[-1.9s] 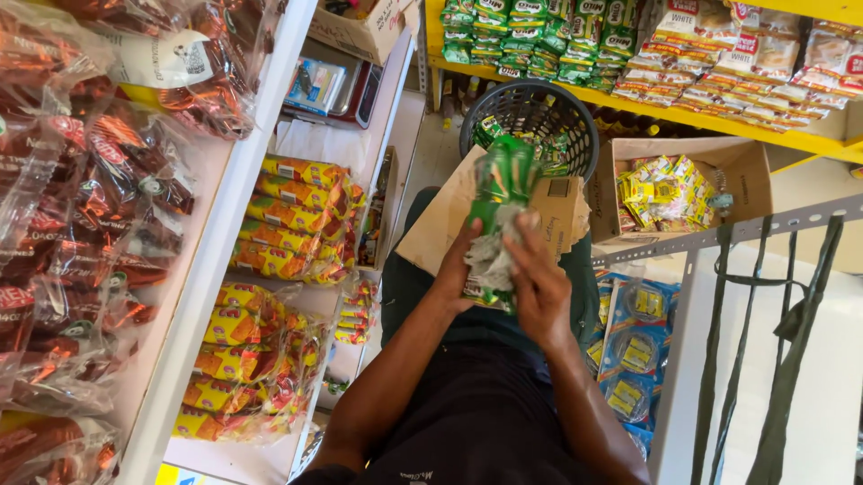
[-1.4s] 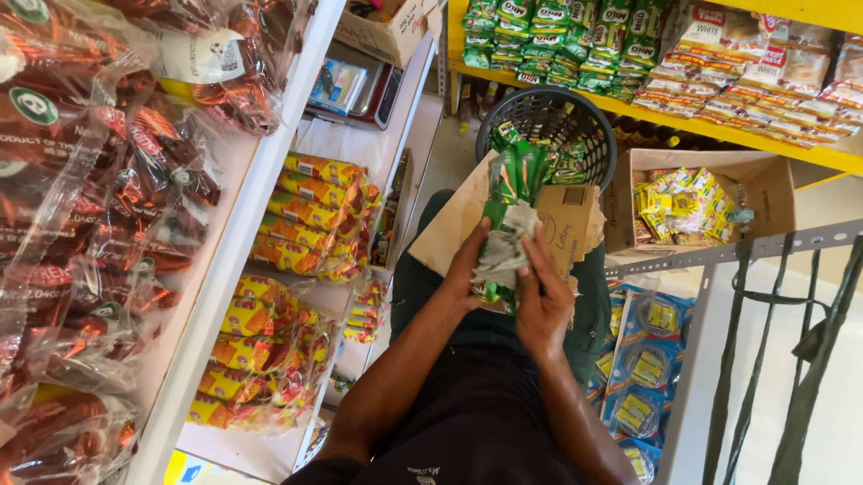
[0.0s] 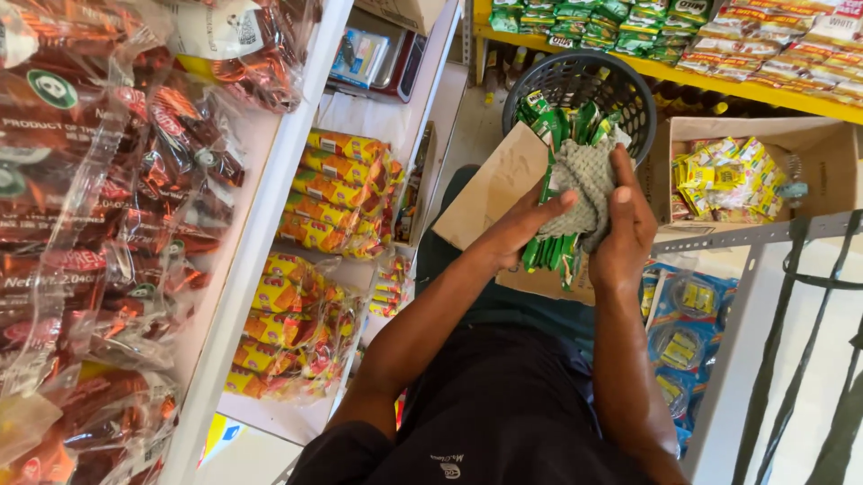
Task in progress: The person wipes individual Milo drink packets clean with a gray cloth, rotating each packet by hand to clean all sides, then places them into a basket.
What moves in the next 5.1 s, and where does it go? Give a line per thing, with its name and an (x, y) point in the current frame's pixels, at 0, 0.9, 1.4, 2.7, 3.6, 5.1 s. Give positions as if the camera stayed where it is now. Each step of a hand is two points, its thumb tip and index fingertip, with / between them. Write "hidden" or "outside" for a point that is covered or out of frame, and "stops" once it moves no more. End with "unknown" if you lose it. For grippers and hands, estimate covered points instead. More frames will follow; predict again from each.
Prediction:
bundle of green Milo packets: (561, 202) (539, 217) (536, 222) (537, 196) (535, 221) (533, 272)
gray cloth: (583, 186) (570, 183) (547, 179) (563, 181) (545, 202) (547, 211)
left hand: (571, 196)/(574, 170) (530, 195)/(558, 203) (533, 190)/(564, 192) (530, 195)/(546, 188) (524, 198)/(549, 194) (511, 199)/(541, 202)
right hand: (625, 187)/(620, 153) (581, 203)/(584, 164) (559, 202)/(568, 162) (557, 221)/(546, 188) (543, 251)/(535, 215) (578, 180)/(578, 152)

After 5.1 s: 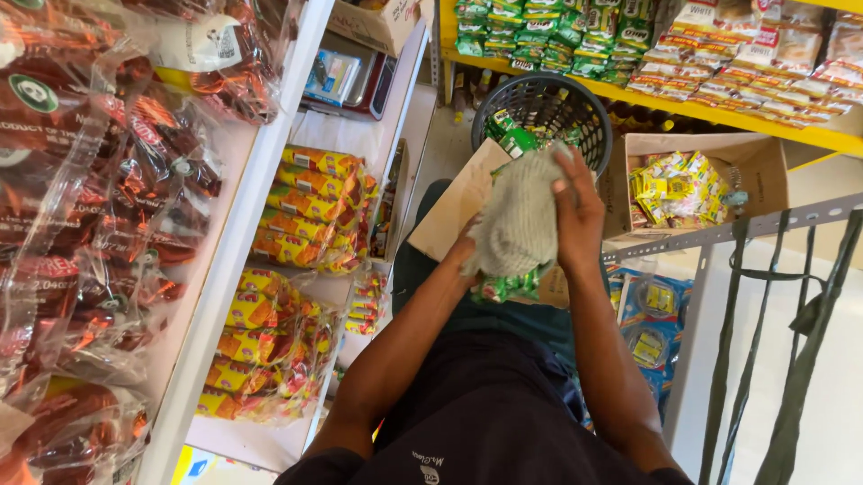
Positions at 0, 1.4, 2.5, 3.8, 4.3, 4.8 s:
bundle of green Milo packets: (510, 276) (510, 240) (492, 201) (506, 224) (501, 221) (509, 218)
gray cloth: (519, 216) (553, 189) (555, 241) (562, 199) (529, 197) (549, 177)
left hand: (486, 206)/(515, 209) (495, 210)/(529, 225) (464, 165)/(491, 169) (481, 193)/(516, 196) (484, 191)/(501, 188) (488, 190)/(517, 196)
right hand: (547, 185)/(546, 158) (559, 186)/(567, 160) (596, 215)/(561, 196) (576, 192)/(568, 163) (559, 224)/(546, 191) (554, 200)/(559, 171)

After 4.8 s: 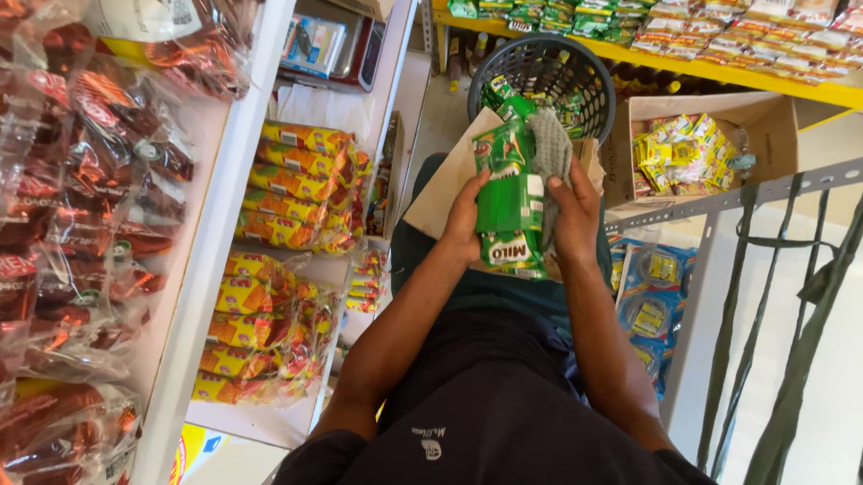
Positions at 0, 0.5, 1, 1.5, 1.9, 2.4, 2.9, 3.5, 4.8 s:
bundle of green Milo packets: (508, 199) (505, 223) (508, 220) (500, 235) (515, 211) (491, 229) (521, 170) (516, 210) (496, 216)
gray cloth: (550, 155) (507, 163) (576, 173) (548, 169) (591, 159) (515, 155) (489, 193) (572, 155) (502, 168)
left hand: (487, 170)/(517, 177) (496, 183)/(524, 185) (491, 182)/(526, 197) (503, 195)/(527, 206) (500, 172)/(539, 185) (490, 162)/(525, 164) (504, 170)/(527, 192) (503, 158)/(538, 175) (482, 174)/(511, 178)
right hand: (555, 179)/(560, 149) (509, 207)/(502, 164) (597, 162)/(592, 132) (518, 226)/(521, 177) (643, 150)/(618, 131) (499, 226)/(494, 178) (506, 233)/(482, 212) (618, 151)/(608, 124) (513, 218)/(512, 186)

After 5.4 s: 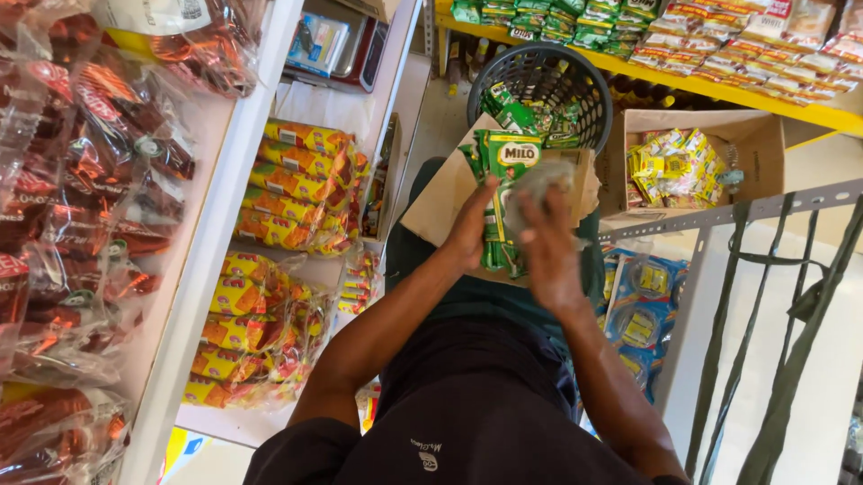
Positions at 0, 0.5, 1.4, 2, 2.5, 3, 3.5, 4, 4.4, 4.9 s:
bundle of green Milo packets: (502, 199) (507, 216) (497, 220) (511, 235) (504, 244) (503, 224) (513, 248) (482, 236) (479, 235) (497, 245)
gray cloth: (537, 195) (560, 206) (564, 192) (568, 195) (529, 186) (531, 198) (592, 177) (658, 164) (503, 198) (593, 158)
left hand: (489, 183)/(519, 183) (487, 191)/(530, 196) (476, 193)/(512, 198) (494, 207)/(516, 221) (490, 207)/(522, 212) (491, 186)/(530, 195) (500, 208)/(533, 232) (482, 201)/(530, 218) (500, 203)/(533, 185) (494, 203)/(537, 213)
right hand: (528, 231)/(530, 196) (586, 181)/(558, 170) (603, 172)/(599, 153) (600, 180)/(597, 163) (537, 213)/(530, 181) (527, 225)/(544, 186) (650, 152)/(619, 137) (731, 133)/(726, 105) (519, 227)/(527, 172) (620, 156)/(618, 133)

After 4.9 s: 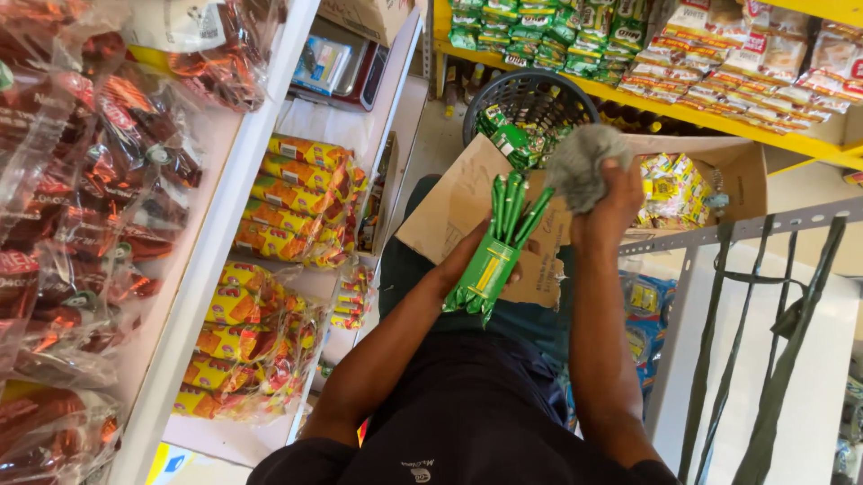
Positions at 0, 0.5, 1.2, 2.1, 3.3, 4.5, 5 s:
bundle of green Milo packets: (494, 251) (491, 247) (490, 248) (496, 284) (483, 186) (467, 204) (504, 245)
gray cloth: (585, 164) (534, 222) (551, 200) (509, 214) (533, 233) (528, 231) (544, 162)
left hand: (490, 209)/(532, 219) (487, 205)/(520, 237) (487, 214)/(520, 243) (506, 225)/(528, 232) (438, 169)/(470, 159) (429, 171)/(469, 167) (495, 214)/(517, 211)
right hand: (611, 163)/(609, 140) (542, 222)/(529, 225) (563, 198)/(545, 194) (501, 250)/(499, 216) (499, 253)/(524, 203) (505, 265)/(515, 239) (519, 207)/(536, 161)

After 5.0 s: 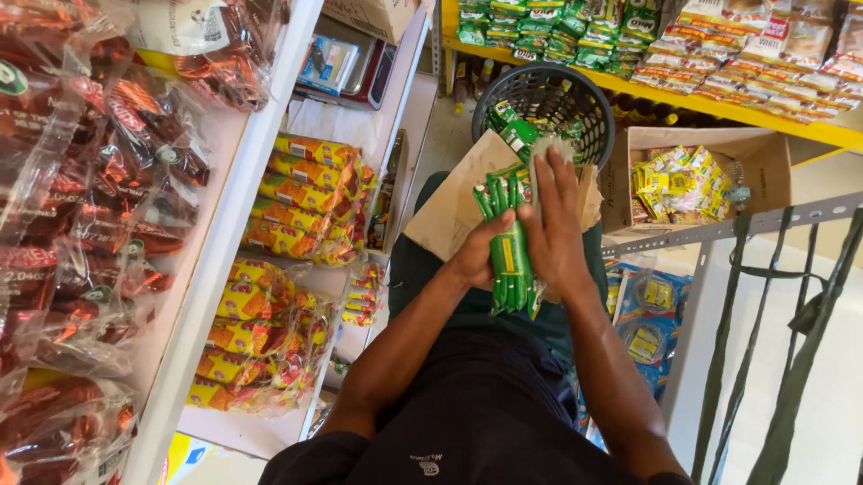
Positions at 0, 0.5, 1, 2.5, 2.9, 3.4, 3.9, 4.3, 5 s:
bundle of green Milo packets: (508, 242) (481, 224) (502, 221) (479, 197) (486, 229) (488, 222) (504, 197) (495, 221) (509, 241)
gray cloth: (549, 159) (507, 206) (532, 200) (520, 245) (517, 216) (482, 215) (551, 218) (544, 227) (542, 172)
left hand: (499, 212)/(522, 209) (467, 189)/(496, 187) (480, 188)/(510, 193) (441, 174)/(497, 164) (460, 189)/(511, 183) (465, 195)/(511, 201) (466, 182)/(482, 160) (467, 187)/(498, 186) (488, 208)/(511, 212)
right hand: (523, 204)/(541, 158) (547, 201)/(551, 166) (530, 218)/(535, 176) (514, 259)/(516, 228) (526, 243)/(525, 194) (481, 265)/(467, 233) (568, 212)/(551, 194) (549, 235)/(556, 197) (553, 193)/(553, 164)

